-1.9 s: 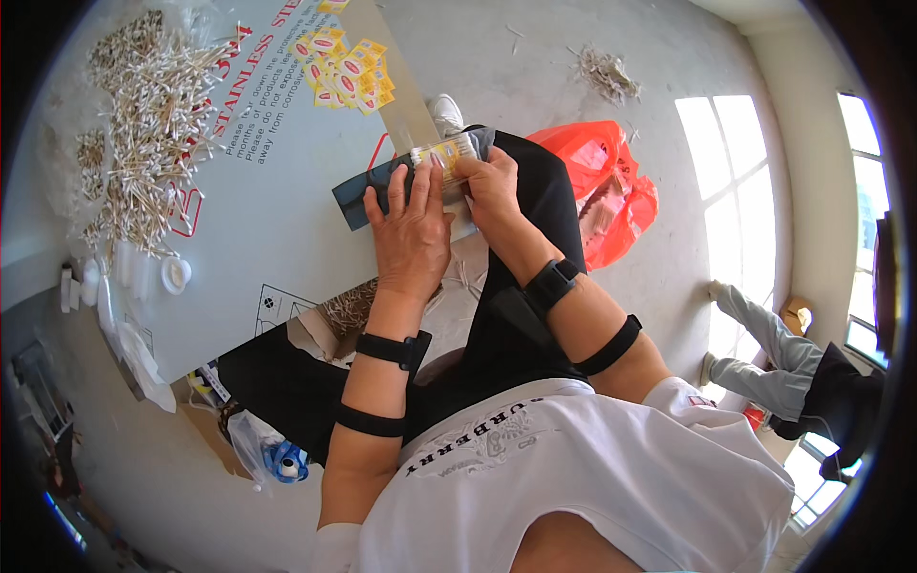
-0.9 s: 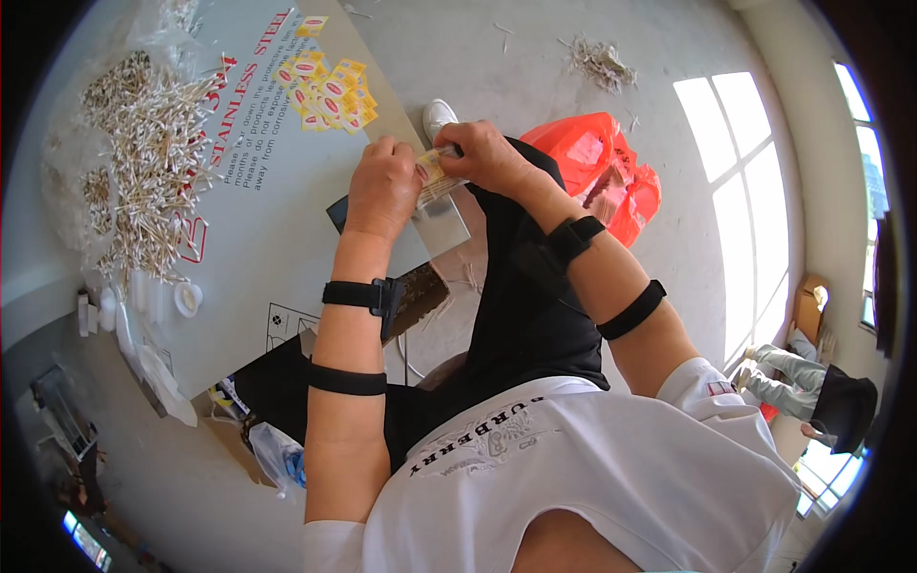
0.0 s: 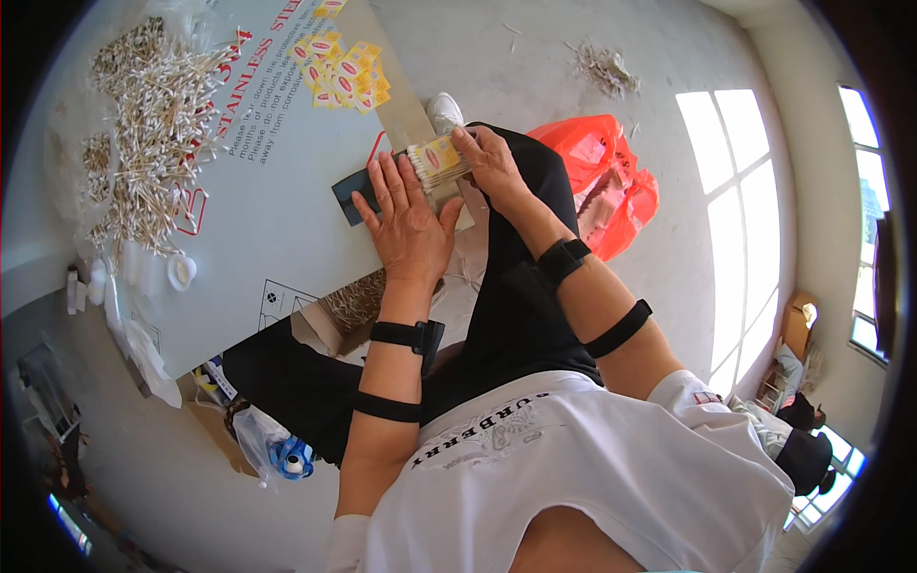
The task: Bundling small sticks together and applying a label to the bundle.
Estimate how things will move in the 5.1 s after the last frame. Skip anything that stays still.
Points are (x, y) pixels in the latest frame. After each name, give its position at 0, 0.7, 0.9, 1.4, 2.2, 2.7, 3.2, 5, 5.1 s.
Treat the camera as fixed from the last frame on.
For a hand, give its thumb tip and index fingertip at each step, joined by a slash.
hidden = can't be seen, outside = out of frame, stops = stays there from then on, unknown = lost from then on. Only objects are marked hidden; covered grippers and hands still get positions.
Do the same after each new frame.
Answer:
small bunch of wooden cotton swabs: hidden hidden hidden hidden hidden (214, 149) (240, 172) stops
right hand: (453, 129)/(449, 142) (462, 123)/(467, 151) (462, 124)/(464, 149) (470, 121)/(466, 151) (395, 173)/(395, 161) (321, 188)/(321, 180) (289, 157)/(284, 130) (330, 198)/(321, 159) (330, 197)/(320, 160)

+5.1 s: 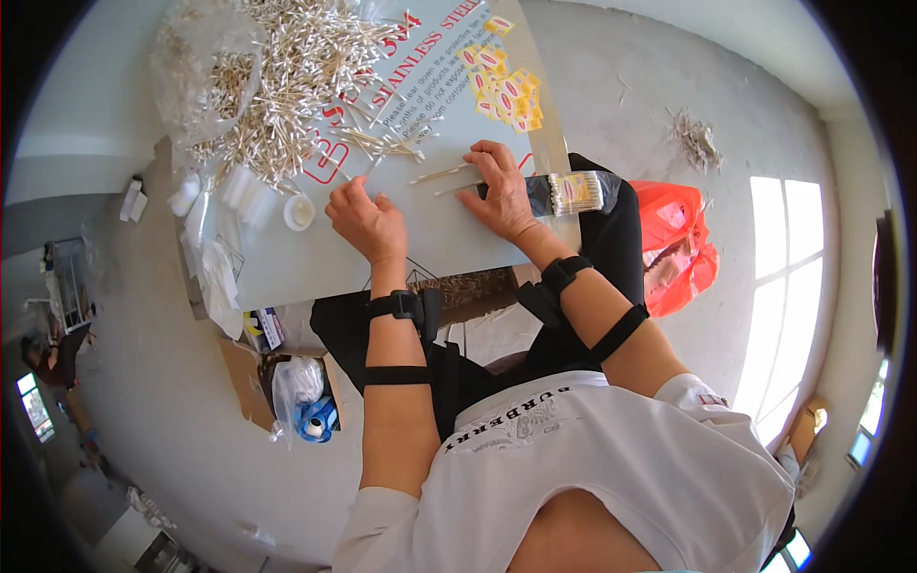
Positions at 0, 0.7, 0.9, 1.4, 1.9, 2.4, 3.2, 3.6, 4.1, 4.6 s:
small bunch of wooden cotton swabs: (390, 142) (390, 142) (390, 142) (438, 194) (453, 193) (455, 198) stops
left hand: (376, 198)/(362, 179) (390, 189)/(389, 174) (400, 199)/(397, 182) (402, 203)/(398, 184) (442, 205)/(436, 188) (434, 204)/(438, 184) (427, 193)/(429, 187) (413, 203)/(418, 192) (391, 192)/(392, 174) (393, 174)/(391, 163)
right hand: (465, 192)/(468, 157) (432, 172)/(440, 154) (415, 149)/(420, 141) (441, 161)/(446, 155) (446, 156)/(453, 153) (459, 158)/(465, 155) (475, 166)/(482, 166) (473, 173)/(478, 171) (455, 177)/(463, 173) (438, 152)/(437, 150)

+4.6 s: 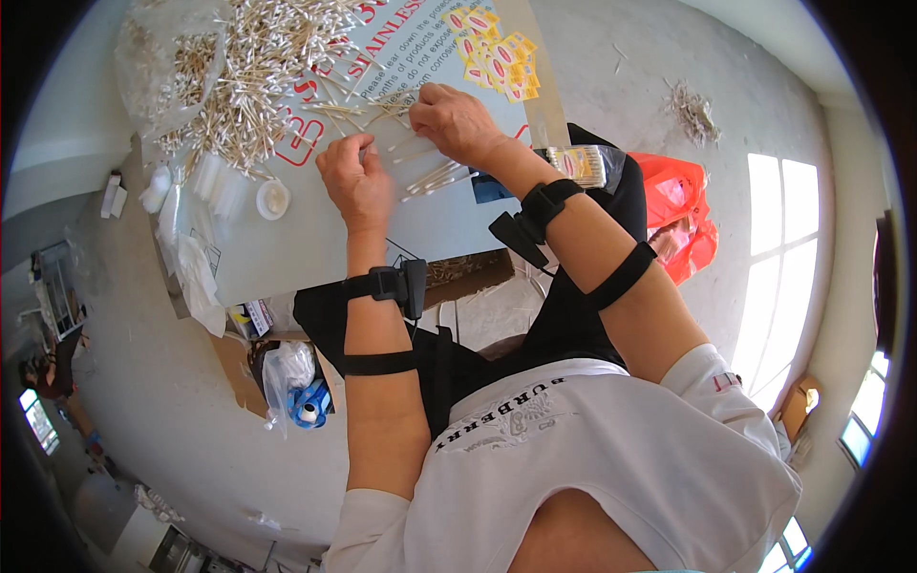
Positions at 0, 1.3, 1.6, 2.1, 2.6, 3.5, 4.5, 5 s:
left hand: (372, 152)/(370, 141) (381, 136)/(380, 128) (398, 225)/(395, 217) (384, 186)/(383, 177) (404, 179)/(400, 166) (403, 175)/(397, 163) stops
right hand: (421, 127)/(420, 124) (432, 113)/(435, 107) (437, 102)/(439, 92) (413, 114)/(418, 110) (437, 130)/(437, 122) (454, 191)/(451, 176) (416, 119)/(419, 106) (406, 102)/(403, 88)

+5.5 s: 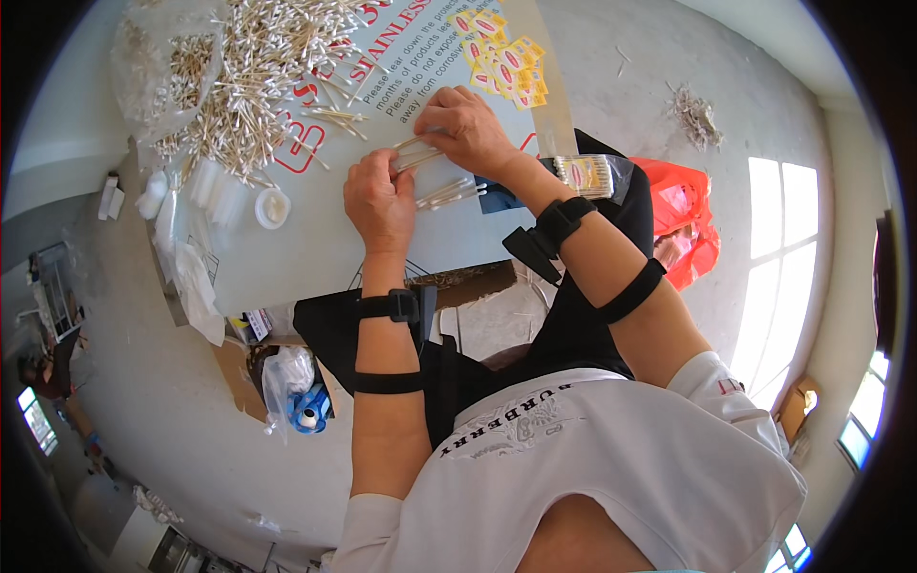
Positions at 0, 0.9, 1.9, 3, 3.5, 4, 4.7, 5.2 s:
left hand: (409, 175)/(398, 158) (376, 170)/(366, 154) (320, 133)/(320, 118) (326, 133)/(326, 122) (447, 257)/(449, 243) (426, 182)/(415, 143) (418, 179)/(382, 140) (471, 217)/(440, 158)
right hand: (429, 138)/(422, 132) (405, 140)/(402, 126) (435, 133)/(441, 125) (405, 129)/(406, 122) (414, 126)/(418, 124) (471, 137)/(460, 121) (485, 150)/(478, 127) (475, 180)/(476, 174)

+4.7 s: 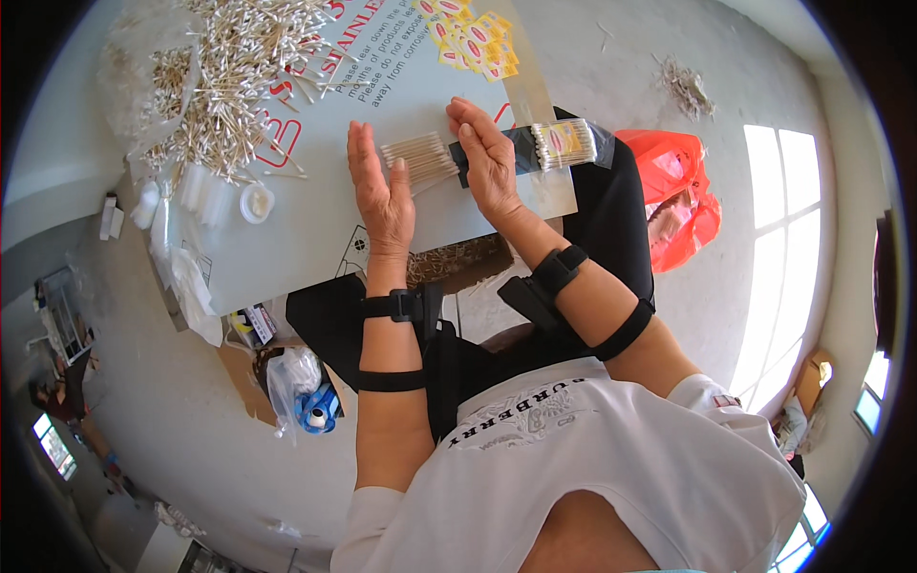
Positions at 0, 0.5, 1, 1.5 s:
left hand: (394, 159)/(357, 126) (455, 197)/(417, 140) unknown
right hand: (461, 126)/(452, 105) (455, 158)/(454, 151) (456, 172)/(457, 165) (451, 159)/(451, 151)

